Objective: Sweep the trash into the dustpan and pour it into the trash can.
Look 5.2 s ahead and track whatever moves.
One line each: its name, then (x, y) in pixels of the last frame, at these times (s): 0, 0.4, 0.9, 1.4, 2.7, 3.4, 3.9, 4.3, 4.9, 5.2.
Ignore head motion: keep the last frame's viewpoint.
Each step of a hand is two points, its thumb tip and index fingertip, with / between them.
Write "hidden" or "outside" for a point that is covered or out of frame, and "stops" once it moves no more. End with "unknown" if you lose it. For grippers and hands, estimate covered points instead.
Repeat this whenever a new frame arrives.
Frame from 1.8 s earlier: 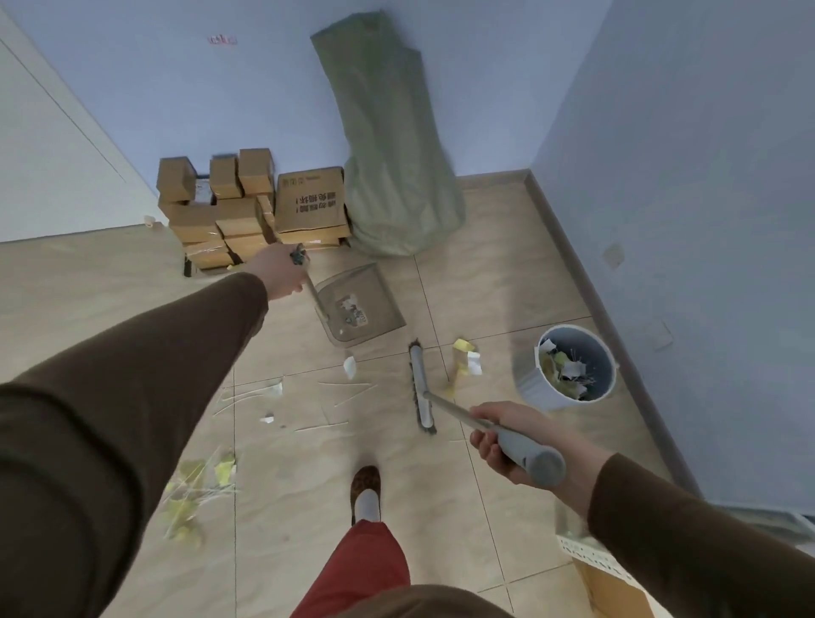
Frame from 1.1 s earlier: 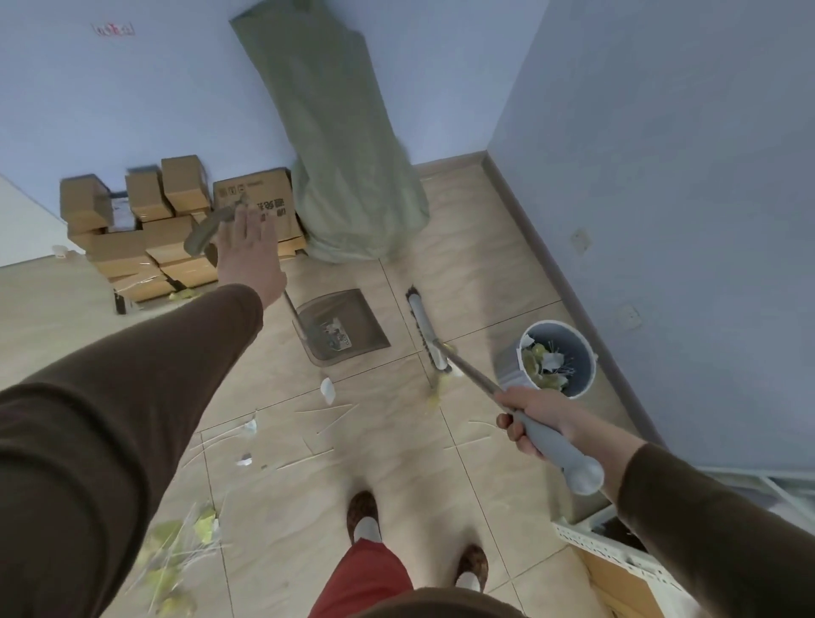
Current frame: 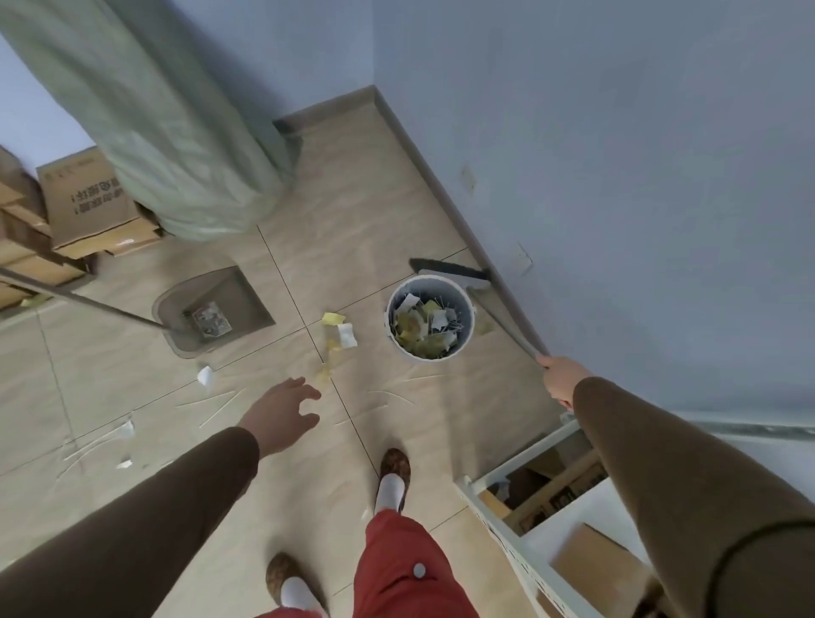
grey broom with metal handle: (504, 327) (492, 435) (451, 605) outside (139, 601) outside outside outside outside outside
yellow and white paper scraps and sticks: (46, 567) (46, 567) (46, 567) (46, 567) (46, 567) (46, 567) (46, 567) (46, 567) (46, 567) (65, 524)
left hand: (315, 413)/(318, 391) (305, 481)/(311, 455) outside/(266, 610) outside outside outside outside outside outside outside
right hand: (553, 374)/(543, 354) (501, 500)/(500, 476) outside outside outside outside outside outside outside outside

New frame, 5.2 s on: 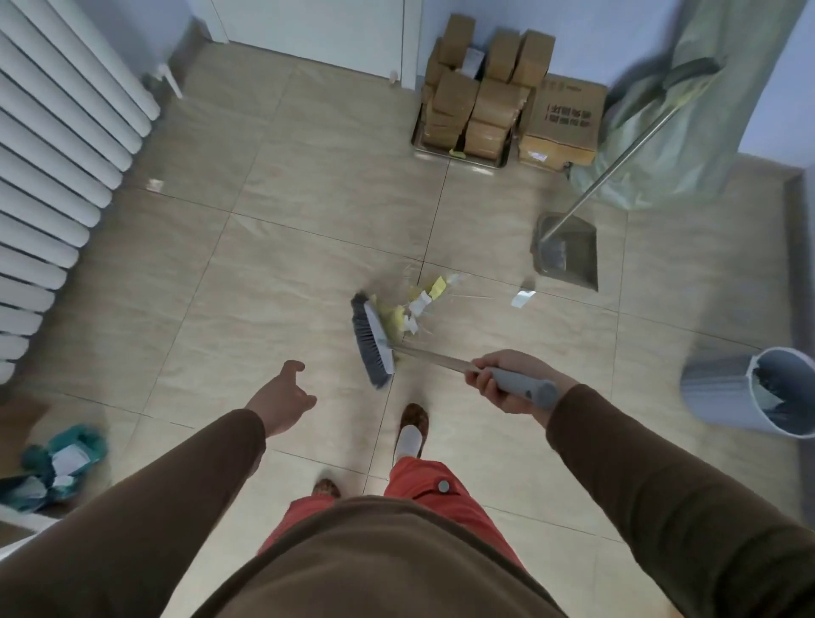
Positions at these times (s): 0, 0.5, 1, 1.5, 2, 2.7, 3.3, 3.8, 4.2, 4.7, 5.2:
grey broom with metal handle: (433, 358) (428, 299) (444, 236) (493, 265) (558, 280) (804, 216) (788, 233) (740, 328) (669, 443) (634, 466) (649, 421)
long-handled translucent dustpan: (565, 250) (565, 250) (565, 250) (565, 250) (565, 250) (565, 250) (710, 203) (663, 268) (560, 392) (471, 511) (515, 473)
yellow and white paper scraps and sticks: (405, 312) (469, 345) stops
left hand: (313, 398)/(302, 368) (356, 350)/(349, 322) (332, 322)/(334, 303) (389, 290)/(395, 273) (412, 285)/(418, 269) (708, 121)/(719, 91) (703, 138)/(677, 134) (624, 226)/(606, 225) (473, 335)/(456, 327) (404, 430)/(391, 428) (472, 408)/(460, 408)
right hand: (475, 367)/(471, 376) (460, 332)/(457, 340) (456, 257)/(451, 260) (509, 304)/(506, 307) (561, 294)/(555, 291) (795, 220)/(786, 227) (761, 263)/(764, 264) (710, 364)/(705, 365) (651, 496)/(650, 491) (626, 512)/(618, 509) (646, 461)/(636, 452)

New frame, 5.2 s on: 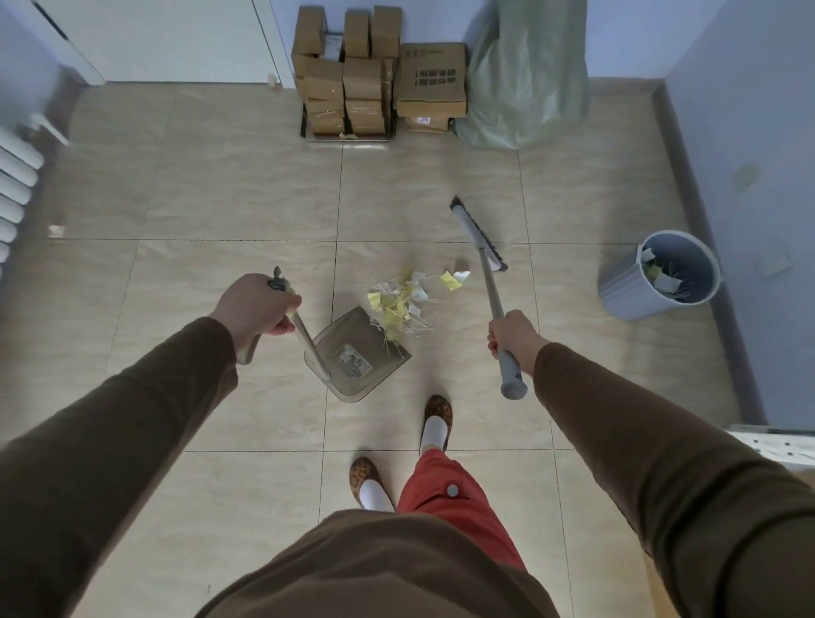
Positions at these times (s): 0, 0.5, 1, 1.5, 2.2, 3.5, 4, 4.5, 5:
grey broom with metal handle: (493, 293) (442, 340) (470, 340) (437, 288) (459, 335) (441, 322) (457, 355) (430, 400) (415, 437)
long-handled translucent dustpan: (357, 356) (382, 336) (380, 340) (375, 336) (375, 335) (342, 372) (348, 372) (348, 373) (346, 380)
yellow and white paper scraps and sticks: (396, 305) (397, 306) (384, 314) (383, 316) (374, 335) (341, 372) (348, 376) (343, 382) (337, 395)
left hand: (294, 302)/(289, 308) (336, 311)/(333, 311) (334, 318)/(330, 321) (320, 305)/(317, 308) (332, 298)/(322, 313) (257, 353)/(259, 349) (265, 342)/(265, 345) (264, 361)/(260, 368) (252, 389)/(251, 390)
right hand: (496, 327)/(493, 326) (457, 376)/(455, 366) (503, 372)/(495, 366) (462, 323)/(456, 310) (497, 380)/(485, 364) (500, 357)/(478, 344) (479, 400)/(472, 381) (502, 462)/(485, 431) (481, 488)/(462, 460)

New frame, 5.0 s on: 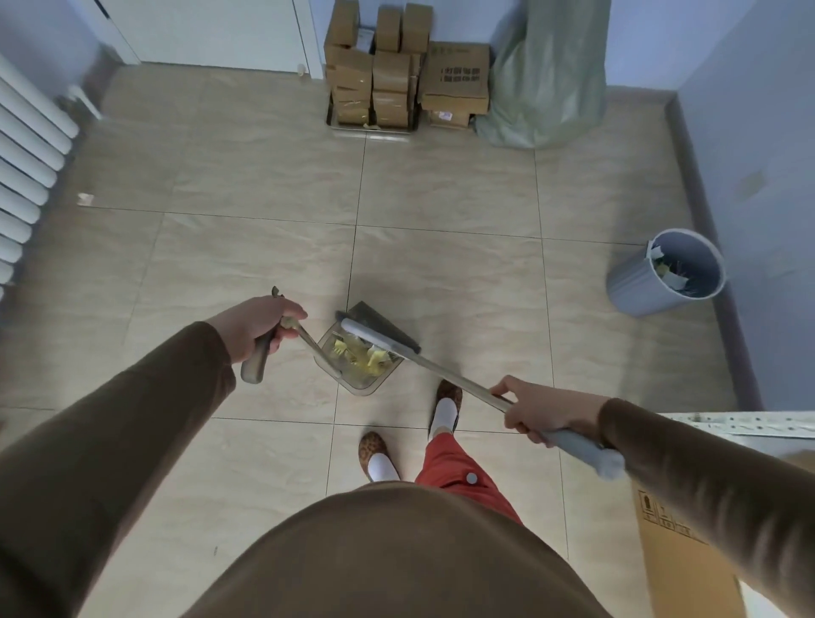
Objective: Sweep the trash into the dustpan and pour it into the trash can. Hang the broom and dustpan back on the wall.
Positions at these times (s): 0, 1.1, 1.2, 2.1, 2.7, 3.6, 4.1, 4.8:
grey broom with metal handle: (448, 376) (558, 341) (580, 346) (735, 385) (741, 390) (754, 311) (791, 148) outside
long-handled translucent dustpan: (362, 354) (500, 236) (541, 229) outside outside outside (786, 38) outside
yellow and white paper scraps and sticks: (362, 356) (497, 238) (538, 233) outside (666, 273) stops
left hand: (301, 321)/(299, 323) (425, 221)/(434, 202) (476, 213)/(477, 198) (758, 225)/(788, 234) (729, 262)/(756, 264) (799, 142)/outside outside outside
right hand: (511, 420)/(492, 398) (576, 366)/(585, 369) (597, 368)/(607, 371) (750, 412)/(765, 417) (761, 420)/(778, 424) (781, 324)/(785, 333) outside outside

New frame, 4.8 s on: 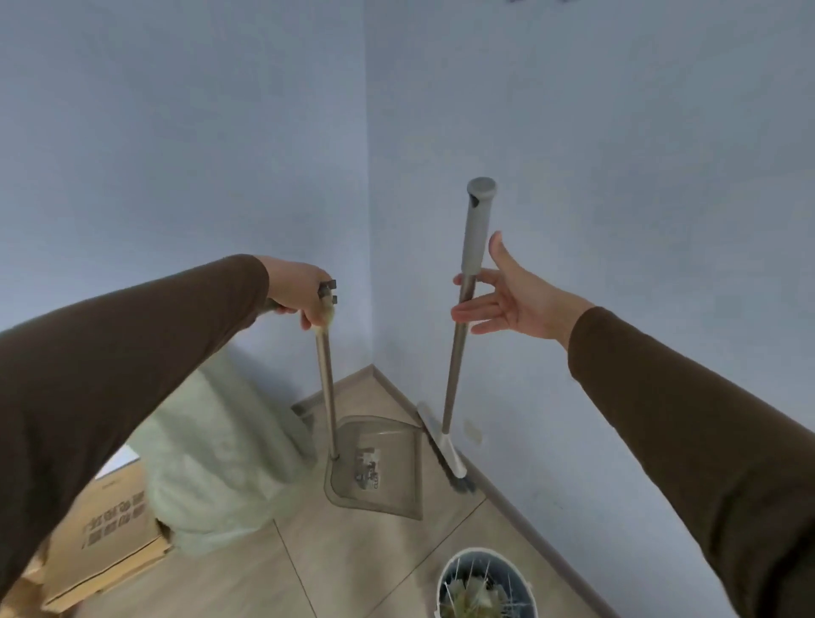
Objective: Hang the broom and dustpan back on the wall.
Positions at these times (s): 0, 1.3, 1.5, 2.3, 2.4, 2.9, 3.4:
grey broom with metal handle: (457, 350) (508, 153) (515, 153) (519, 143) (534, 120) stops
long-handled translucent dustpan: (372, 465) (419, 145) (433, 138) (457, 117) (459, 116) (476, 122) (469, 134)
left hand: (319, 320)/(319, 311) (447, 77)/(450, 71) (463, 65)/(467, 59) (492, 29)/(498, 25) (495, 21)/(501, 17) (505, 10)/outside (501, 65)/(498, 69)
right hand: (490, 236)/(457, 285) (528, 72)/(541, 83) (535, 74)/(546, 84) (526, 79)/(548, 117) (502, 79)/(524, 114) (482, 88)/(487, 99) (475, 101)/(483, 108)

